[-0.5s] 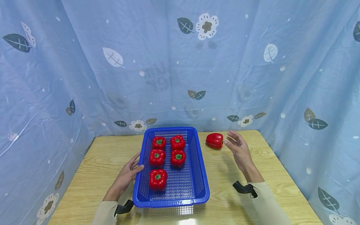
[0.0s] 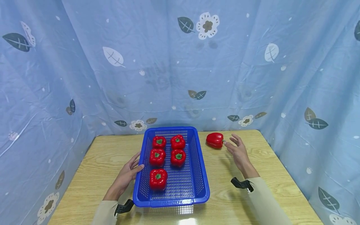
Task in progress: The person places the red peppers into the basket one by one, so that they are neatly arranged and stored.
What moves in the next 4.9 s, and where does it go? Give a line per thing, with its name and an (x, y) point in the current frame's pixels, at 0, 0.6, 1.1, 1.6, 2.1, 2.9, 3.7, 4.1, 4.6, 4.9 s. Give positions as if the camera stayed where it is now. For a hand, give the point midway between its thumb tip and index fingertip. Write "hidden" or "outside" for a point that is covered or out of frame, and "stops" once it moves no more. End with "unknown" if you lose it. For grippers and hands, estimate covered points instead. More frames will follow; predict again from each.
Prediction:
red bell pepper: (215, 140) (215, 140) (215, 140) (215, 139) (216, 137) (215, 137) (207, 144) (203, 148) (195, 156) (190, 161)
right hand: (230, 138) (226, 139) (223, 138) (221, 137) (222, 135) (221, 135) (212, 142) (208, 147) (198, 153) (192, 160)

